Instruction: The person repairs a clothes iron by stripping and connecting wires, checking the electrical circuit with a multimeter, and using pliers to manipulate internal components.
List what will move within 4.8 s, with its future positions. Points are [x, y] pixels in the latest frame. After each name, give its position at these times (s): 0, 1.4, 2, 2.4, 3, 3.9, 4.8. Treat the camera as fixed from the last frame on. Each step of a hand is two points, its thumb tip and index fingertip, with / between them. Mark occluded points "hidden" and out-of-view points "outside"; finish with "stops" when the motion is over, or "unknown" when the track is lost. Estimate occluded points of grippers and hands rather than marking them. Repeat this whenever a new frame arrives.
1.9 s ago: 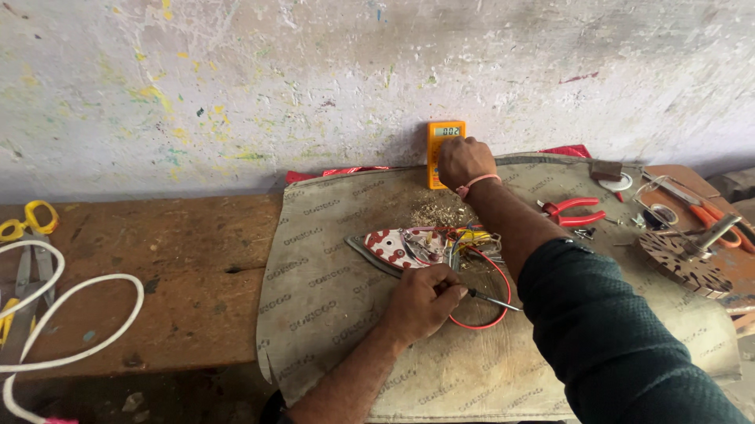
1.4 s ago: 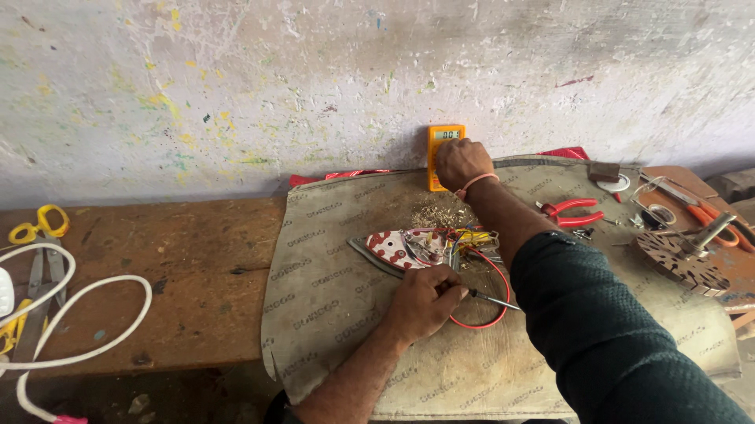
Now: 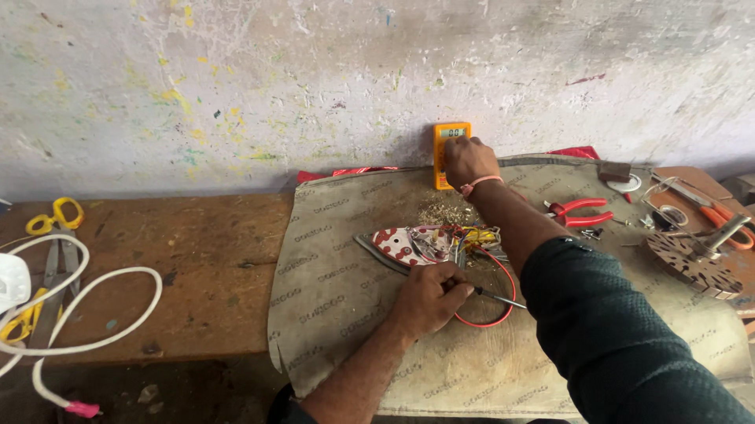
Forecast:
red multimeter probe with lead: [446, 303] [445, 304] [446, 297] [446, 298] [444, 264] [456, 253] [449, 260]
black multimeter probe with lead: [481, 292] [480, 294] [479, 289] [494, 284] [508, 283] stops
left hand: [468, 288]/[463, 288] [467, 289]/[462, 290] [468, 285]/[462, 283] [468, 288]/[462, 284] [457, 246]/[457, 241] [468, 236]/[463, 227] [460, 243]/[455, 241]
right hand: [450, 156]/[453, 155] [451, 162]/[458, 160] [486, 298]/[487, 283] [491, 292]/[489, 279] [507, 285]/[510, 273] stops

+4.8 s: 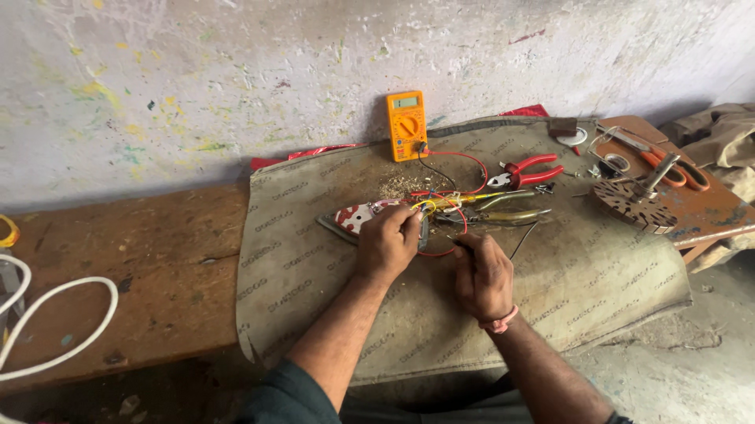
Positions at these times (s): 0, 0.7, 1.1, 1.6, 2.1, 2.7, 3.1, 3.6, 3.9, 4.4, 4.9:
red multimeter probe with lead: [408, 230] [409, 229] [411, 229] [410, 227] [410, 226] [404, 249] [407, 252] [409, 252] [411, 251] [414, 218] [416, 212]
black multimeter probe with lead: [464, 246] [463, 187] [461, 190] [460, 195] [461, 194] [447, 259] [438, 271] [442, 273] [436, 275] [467, 260] [467, 262]
left hand: [418, 211]/[412, 210] [419, 216]/[416, 213] [421, 216]/[415, 216] [420, 217]/[415, 216] [420, 217]/[417, 214] [416, 243]/[412, 238] [419, 257]/[423, 256] [415, 252]/[416, 254] [409, 238]/[411, 243] [423, 220]/[417, 206] [424, 207]/[422, 208]
right hand: [461, 245]/[461, 236] [448, 194]/[452, 188] [441, 194]/[448, 188] [444, 195]/[452, 191] [444, 196]/[453, 193] [446, 259]/[441, 249] [430, 271]/[430, 263] [433, 272]/[431, 262] [422, 284]/[428, 261] [466, 260]/[464, 246] [464, 262]/[461, 250]

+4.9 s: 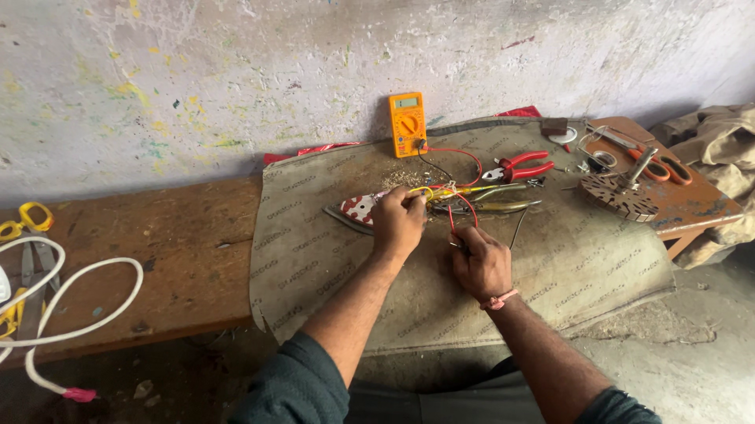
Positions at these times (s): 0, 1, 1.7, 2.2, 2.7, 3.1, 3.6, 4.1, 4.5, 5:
red multimeter probe with lead: [415, 200] [424, 215] [415, 213] [412, 212] [414, 213] [416, 214] [417, 215] [416, 213] stops
black multimeter probe with lead: [461, 245] [453, 245] [471, 229] [455, 154] [451, 178] stops
left hand: [423, 196]/[421, 198] [421, 210]/[423, 207] [417, 211]/[415, 209] [412, 211]/[410, 212] [415, 211]/[413, 211] [414, 213]/[413, 212] [415, 213]/[413, 212] [417, 214]/[414, 212] [415, 212]/[413, 211] [410, 208]/[406, 208]
right hand: [459, 245]/[457, 234] [441, 240]/[444, 236] [452, 234]/[463, 211] [444, 161]/[446, 148] [431, 185]/[439, 176] [431, 182]/[439, 180] [432, 183]/[440, 182] [431, 180]/[439, 177] [434, 178]/[445, 178] [432, 181]/[444, 182]

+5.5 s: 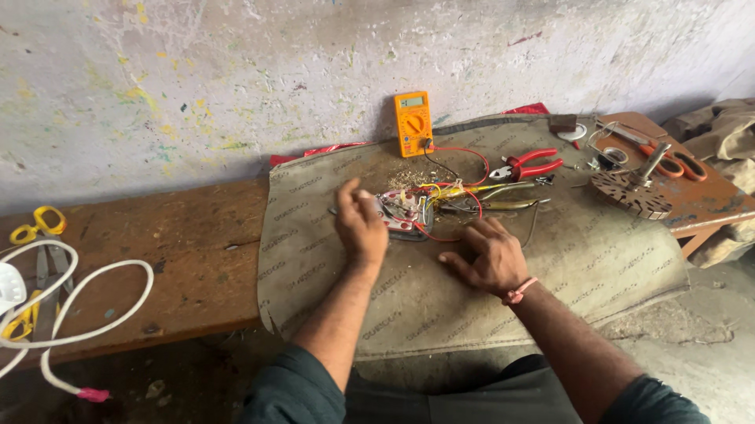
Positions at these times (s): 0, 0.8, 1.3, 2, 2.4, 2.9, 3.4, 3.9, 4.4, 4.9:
red multimeter probe with lead: [392, 216] [410, 218] [407, 217] [402, 204] [426, 232] [421, 237] [544, 112] [375, 232] [412, 223] [412, 223]
black multimeter probe with lead: [467, 251] [467, 254] [466, 251] [471, 248] [464, 253] [483, 240] [506, 227] [513, 218] [486, 225] [439, 230]
left hand: [371, 191]/[364, 179] [413, 193]/[402, 192] [408, 196]/[405, 196] [407, 198]/[399, 199] [438, 233]/[435, 231] [420, 224]/[423, 221] [534, 96]/[549, 98] [387, 228]/[393, 230] [424, 217]/[426, 213] [421, 222]/[426, 216]
right hand: [444, 256]/[454, 236] [447, 255]/[458, 248] [453, 253]/[459, 248] [460, 245]/[466, 242] [457, 253]/[462, 248] [472, 233]/[473, 227] [504, 220]/[508, 198] [520, 210]/[512, 202] [486, 227]/[481, 217] [434, 231]/[437, 222]

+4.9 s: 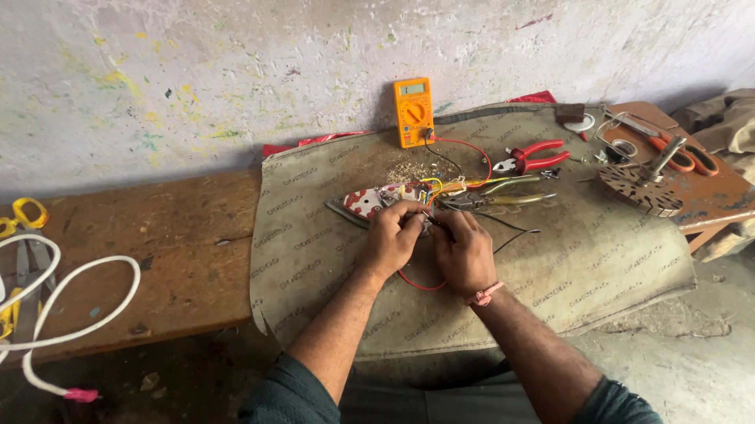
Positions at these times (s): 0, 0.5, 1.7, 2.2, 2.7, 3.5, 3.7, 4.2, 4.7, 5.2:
right hand: [435, 226]/[438, 216] [435, 230]/[437, 218] [438, 225]/[439, 214] [472, 158]/[476, 153] [411, 112]/[412, 105] [409, 106]/[416, 108] [410, 105]/[416, 108] [462, 83]/[465, 86] [476, 70]/[469, 79] [414, 109]/[422, 123]

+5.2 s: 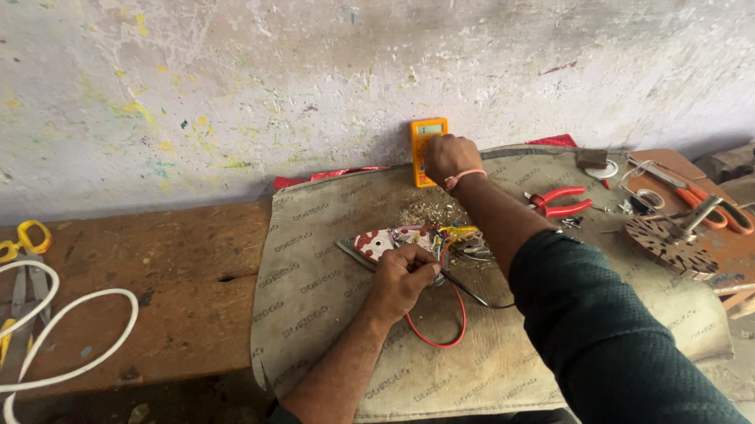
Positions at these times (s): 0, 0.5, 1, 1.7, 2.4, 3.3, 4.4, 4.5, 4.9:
red multimeter probe with lead: [419, 266] [419, 264] [423, 265] [425, 263] [430, 264] [426, 262] [443, 247] stops
black multimeter probe with lead: [459, 283] [458, 281] [457, 281] [477, 270] [465, 277] [470, 273] [496, 276] [513, 270] [496, 220]
left hand: [437, 266]/[436, 267] [436, 267]/[437, 267] [442, 267]/[439, 268] [437, 258]/[442, 259] [440, 263]/[445, 257] [443, 264]/[443, 262] [448, 236]/[439, 243] stops
right hand: [433, 153]/[442, 166] [428, 151]/[436, 158] [451, 297]/[454, 285] [476, 279]/[482, 267] [464, 282]/[464, 270] [466, 282]/[465, 271] [490, 276]/[491, 265] [503, 265]/[505, 256] [476, 221]/[481, 209]

